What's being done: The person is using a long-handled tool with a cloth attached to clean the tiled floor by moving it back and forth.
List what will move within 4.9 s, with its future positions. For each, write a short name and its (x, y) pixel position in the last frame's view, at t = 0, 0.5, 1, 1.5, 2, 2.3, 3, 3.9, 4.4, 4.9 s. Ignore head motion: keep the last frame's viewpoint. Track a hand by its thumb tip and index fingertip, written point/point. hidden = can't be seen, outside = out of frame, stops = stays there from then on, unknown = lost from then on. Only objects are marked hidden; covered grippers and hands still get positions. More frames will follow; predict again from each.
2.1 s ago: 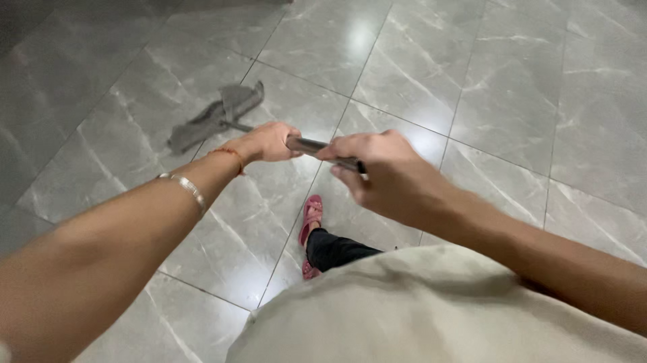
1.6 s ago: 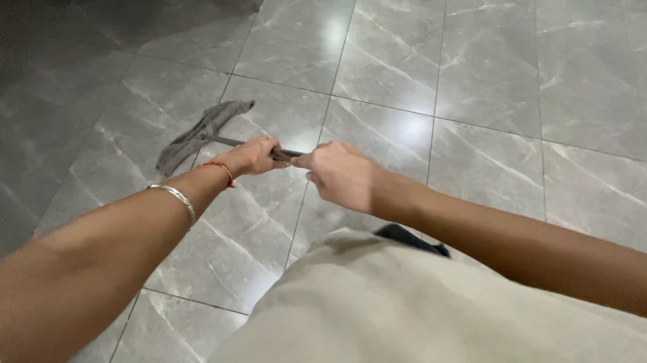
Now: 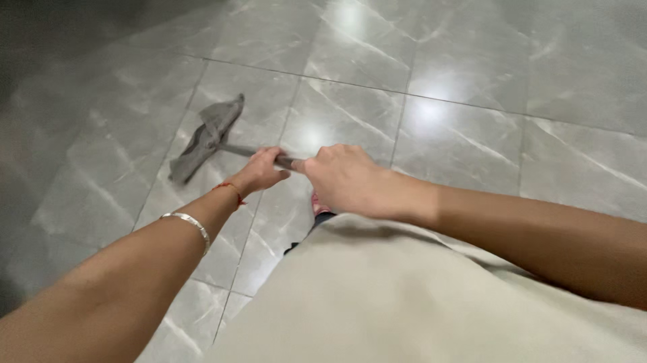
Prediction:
metal-handled mop with grey cloth: (235, 149) (199, 90) (175, 53) (175, 40) (223, 46) (286, 57) (326, 103) (285, 126) (262, 131) (261, 153)
left hand: (286, 175)/(282, 156) (255, 131)/(249, 104) (251, 94)/(233, 81) (235, 92)/(229, 69) (301, 101)/(301, 90) (352, 109)/(353, 100) (361, 153)/(359, 140) (323, 169)/(321, 159) (320, 178)/(316, 164) (309, 173)/(303, 160)
right hand: (322, 181)/(298, 166) (276, 100)/(263, 92) (256, 47)/(234, 41) (239, 32)/(210, 23) (321, 37)/(297, 34) (418, 47)/(386, 48) (473, 147)/(438, 120) (417, 190)/(388, 155) (369, 198)/(347, 164) (374, 209)/(355, 171)

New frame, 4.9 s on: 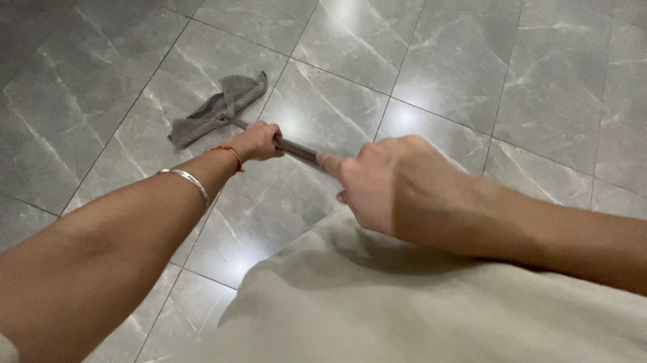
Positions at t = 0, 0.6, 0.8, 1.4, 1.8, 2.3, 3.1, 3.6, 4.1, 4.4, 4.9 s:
metal-handled mop with grey cloth: (238, 123) (231, 128) (247, 145) (225, 149) (220, 198) (186, 187) (160, 201) (165, 211) (168, 222) (160, 218) (183, 217)
left hand: (283, 155)/(279, 141) (281, 169)/(281, 158) (292, 171)/(291, 160) (263, 174)/(260, 164) (274, 216)/(271, 204) (228, 204)/(222, 194) (222, 217)/(210, 208) (207, 217)/(215, 201) (246, 225)/(234, 213) (242, 214)/(231, 209) (262, 230)/(251, 209)
right hand: (347, 195)/(334, 155) (333, 203)/(299, 169) (390, 240)/(368, 199) (311, 236)/(295, 194) (350, 296)/(334, 248) (274, 265)/(258, 233) (278, 257)/(247, 231) (280, 261)/(256, 239) (313, 278)/(286, 243) (303, 258)/(273, 230) (330, 253)/(296, 229)

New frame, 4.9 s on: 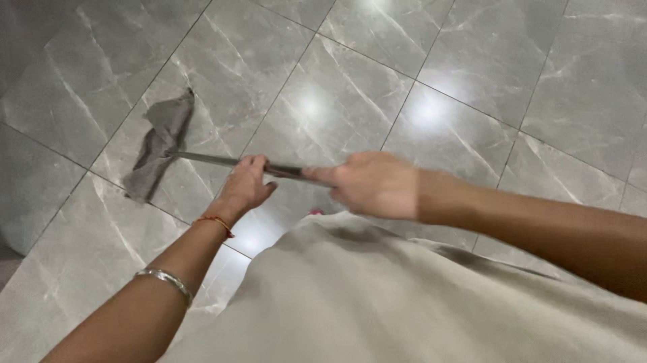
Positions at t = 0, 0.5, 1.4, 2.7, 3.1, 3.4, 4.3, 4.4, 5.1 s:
metal-handled mop with grey cloth: (200, 157) (261, 189) (332, 223) (230, 203) (122, 171) (120, 170) (369, 243) (386, 247) (273, 147)
left hand: (274, 186)/(265, 166) (324, 201)/(309, 188) (357, 221)/(334, 203) (284, 212)/(260, 188) (213, 204)/(187, 174) (210, 214)/(186, 187) (385, 220)/(393, 210) (395, 224)/(408, 221) (309, 171)/(297, 150)
right hand: (336, 194)/(305, 172) (406, 229)/(371, 204) (514, 259)/(461, 242) (363, 253)/(329, 218) (229, 196)/(201, 180) (248, 191)/(215, 176) (619, 303)/(570, 270) (646, 316)/(593, 281) (419, 188)/(419, 187)

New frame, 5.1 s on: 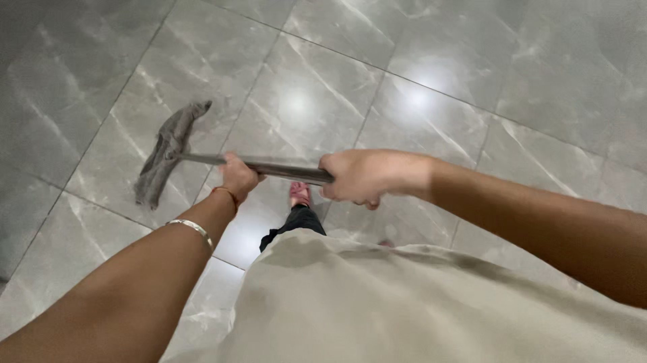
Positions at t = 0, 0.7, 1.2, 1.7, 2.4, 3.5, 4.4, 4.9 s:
metal-handled mop with grey cloth: (200, 158) (144, 116) (295, 138) (370, 129) outside (280, 4) (372, 58) (298, 16)
left hand: (259, 176)/(246, 155) (213, 136)/(220, 132) (362, 148)/(370, 150) (432, 146)/(444, 153) (295, 32)/(299, 36) (313, 66)/(307, 33) (370, 104)/(380, 99) (309, 84)/(305, 59)
right hand: (325, 194)/(332, 192) (233, 133)/(241, 133) (457, 154)/(465, 160) (566, 162)/(563, 171) (337, 6)/(332, 14) (364, 25)/(336, 37) (538, 96)/(497, 99) (360, 71)/(343, 68)

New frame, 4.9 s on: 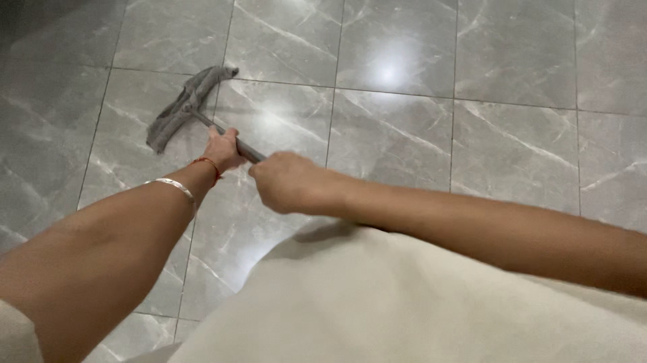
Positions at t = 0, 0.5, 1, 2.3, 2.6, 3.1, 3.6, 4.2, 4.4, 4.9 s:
metal-handled mop with grey cloth: (203, 119) (266, 171) (410, 293) (253, 343) outside outside outside outside outside outside
left hand: (247, 160)/(236, 135) (312, 198)/(319, 185) (441, 272)/(431, 276) (331, 299)/(311, 284) (397, 342)/(382, 328) outside outside outside outside outside
right hand: (271, 184)/(256, 178) (407, 231)/(378, 206) outside/(605, 356) outside outside outside outside outside outside outside

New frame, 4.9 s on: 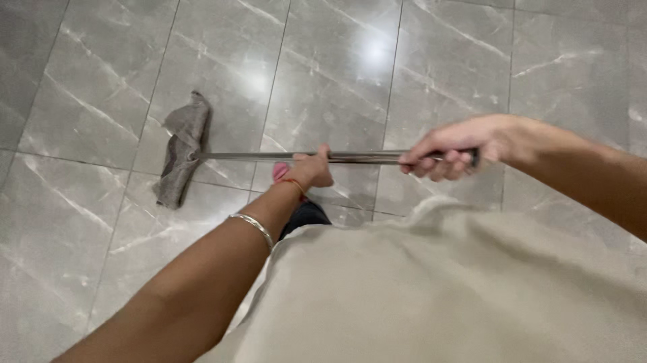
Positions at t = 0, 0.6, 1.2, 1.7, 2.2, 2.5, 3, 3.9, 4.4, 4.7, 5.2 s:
metal-handled mop with grey cloth: (226, 156) (230, 182) (99, 186) (134, 232) (248, 289) (274, 322) outside (178, 153) (171, 35) outside outside
left hand: (324, 178)/(324, 154) (320, 194)/(316, 181) (195, 187)/(202, 197) (237, 239)/(235, 247) (320, 307)/(319, 320) (326, 325)/(328, 336) outside (254, 171)/(259, 165) (224, 73)/(241, 86) (180, 25)/(195, 35) outside
right hand: (403, 161)/(411, 172) (385, 214)/(398, 223) (180, 223)/(190, 232) (222, 274)/(236, 283) (309, 345)/outside outside outside (206, 203)/(199, 214) (207, 79)/(204, 90) (206, 1)/(200, 12) outside

